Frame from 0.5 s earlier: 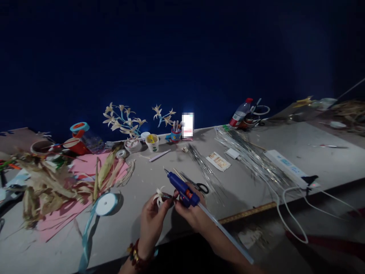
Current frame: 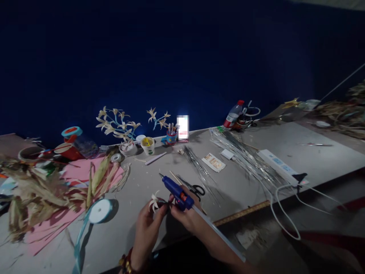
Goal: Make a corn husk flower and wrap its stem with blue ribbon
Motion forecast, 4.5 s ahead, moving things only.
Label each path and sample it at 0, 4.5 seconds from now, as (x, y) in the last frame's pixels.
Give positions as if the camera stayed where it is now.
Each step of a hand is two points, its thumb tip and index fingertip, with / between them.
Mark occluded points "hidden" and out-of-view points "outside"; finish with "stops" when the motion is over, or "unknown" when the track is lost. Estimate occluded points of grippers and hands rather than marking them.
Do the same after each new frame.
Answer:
light blue ribbon: (80, 244) (81, 229)

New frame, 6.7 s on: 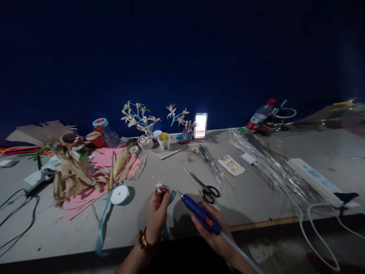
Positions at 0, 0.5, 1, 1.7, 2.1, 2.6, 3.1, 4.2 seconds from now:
blue hot glue gun: (201, 215) (197, 215) (196, 216) (197, 216) (197, 216) (198, 215) (203, 206) (244, 185)
right hand: (196, 219)/(198, 206) (191, 218)/(193, 213) (192, 218)/(195, 216) (192, 217)/(196, 216) (193, 216)/(197, 217) (193, 217)/(197, 217) (198, 206)/(201, 204) (218, 195)/(215, 194)

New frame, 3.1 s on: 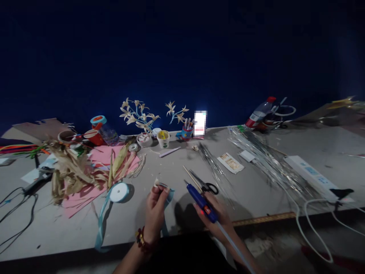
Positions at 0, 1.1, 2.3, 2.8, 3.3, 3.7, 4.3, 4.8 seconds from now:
blue hot glue gun: (202, 203) (243, 183) stops
corn husk flower: (158, 184) (164, 181) (165, 190) (170, 197) (172, 203) (171, 204) (165, 204) (163, 203)
light blue ribbon: (170, 196) (177, 196) (181, 208) (190, 201) (190, 204) (196, 200) (188, 204) (187, 219)
left hand: (167, 188)/(166, 191) (174, 185)/(172, 189) (175, 193)/(176, 198) (180, 201)/(181, 206) (182, 210)/(183, 215) (182, 210)/(184, 216) (178, 210)/(179, 217) (178, 207)/(181, 211)
right hand: (198, 203)/(201, 201) (217, 193)/(214, 191) (190, 207)/(186, 204) (193, 195)/(195, 197) (191, 198)/(188, 196) (195, 190)/(197, 196) (184, 196)/(187, 203) (178, 212)/(180, 217)

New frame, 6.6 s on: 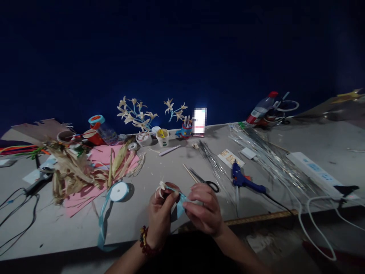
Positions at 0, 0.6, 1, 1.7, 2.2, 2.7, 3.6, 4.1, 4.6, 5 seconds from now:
corn husk flower: (163, 188) (165, 195) (167, 198) (167, 202) (166, 206) (164, 205) (170, 193) (172, 190) (185, 184) (174, 193)
light blue ribbon: (181, 208) (187, 211) (188, 209) (189, 215) (187, 217) (186, 218) (178, 215) (176, 209) (172, 217) (178, 210)
left hand: (176, 192)/(173, 198) (179, 196)/(181, 200) (180, 201)/(183, 206) (181, 205)/(183, 208) (180, 207)/(184, 211) (177, 207)/(182, 208) (178, 201)/(177, 201) (178, 207)/(177, 204) (165, 218)/(166, 206) (179, 209)/(176, 212)
right hand: (190, 207)/(182, 207) (194, 206)/(191, 205) (193, 200)/(194, 200) (192, 208)/(191, 205) (191, 208)/(192, 208) (194, 209)/(191, 212) (182, 204)/(184, 206) (181, 202)/(184, 205) (191, 196)/(192, 200) (178, 204)/(181, 208)

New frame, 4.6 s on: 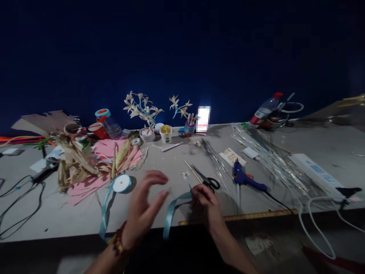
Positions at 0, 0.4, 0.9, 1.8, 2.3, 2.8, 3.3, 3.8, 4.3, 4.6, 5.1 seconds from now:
corn husk flower: (186, 178) (175, 186) (177, 185) (173, 186) (174, 187) (171, 187) (174, 187) (169, 181) (167, 183) (166, 186) (165, 187)
light blue ribbon: (173, 209) (179, 202) (179, 203) (168, 213) (171, 216) (166, 218) (170, 220) (162, 221) (158, 219) stops
black-handled scissors: (206, 180) (206, 180) (206, 180) (206, 180) (206, 180) (206, 180) (206, 180) (206, 180) (205, 181) (206, 178) (194, 229)
left hand: (167, 208)/(168, 197) (181, 201)/(177, 204) (182, 198)/(177, 203) (177, 201)/(174, 205) (177, 203)/(177, 206) (175, 201)/(173, 205) (178, 202)/(176, 207) (171, 195)/(169, 200) (172, 194)/(171, 197) (171, 197)/(170, 200) (172, 198)/(168, 198)
right hand: (192, 189)/(193, 193) (180, 196)/(182, 200) (184, 203)/(179, 201) (190, 193)/(189, 189) (181, 203)/(178, 206) (241, 185)/(239, 198) (178, 203)/(180, 206) (234, 192)/(238, 210) (212, 187)/(212, 187) (210, 183)/(212, 183) (193, 230)/(199, 240)

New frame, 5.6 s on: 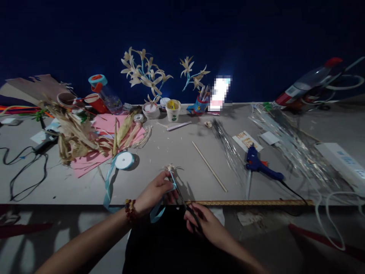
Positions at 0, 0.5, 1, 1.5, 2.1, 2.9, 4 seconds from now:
light blue ribbon: (160, 209) (158, 208) (158, 207) (157, 207) (157, 208) (156, 209) (105, 188)
black-handled scissors: (186, 207) (184, 202) (182, 198) (182, 197) (182, 198) (188, 200) (202, 174)
left hand: (176, 184)/(176, 178) (177, 184)/(176, 176) (176, 184)/(176, 175) (176, 183)/(176, 175) (176, 185)/(176, 175) (170, 183)/(171, 175) (162, 175)/(165, 176)
right hand: (185, 209)/(187, 215) (183, 203)/(186, 213) (181, 201)/(186, 211) (181, 202)/(188, 210) (178, 201)/(186, 210) (184, 206)/(194, 211) (172, 175)/(172, 176)

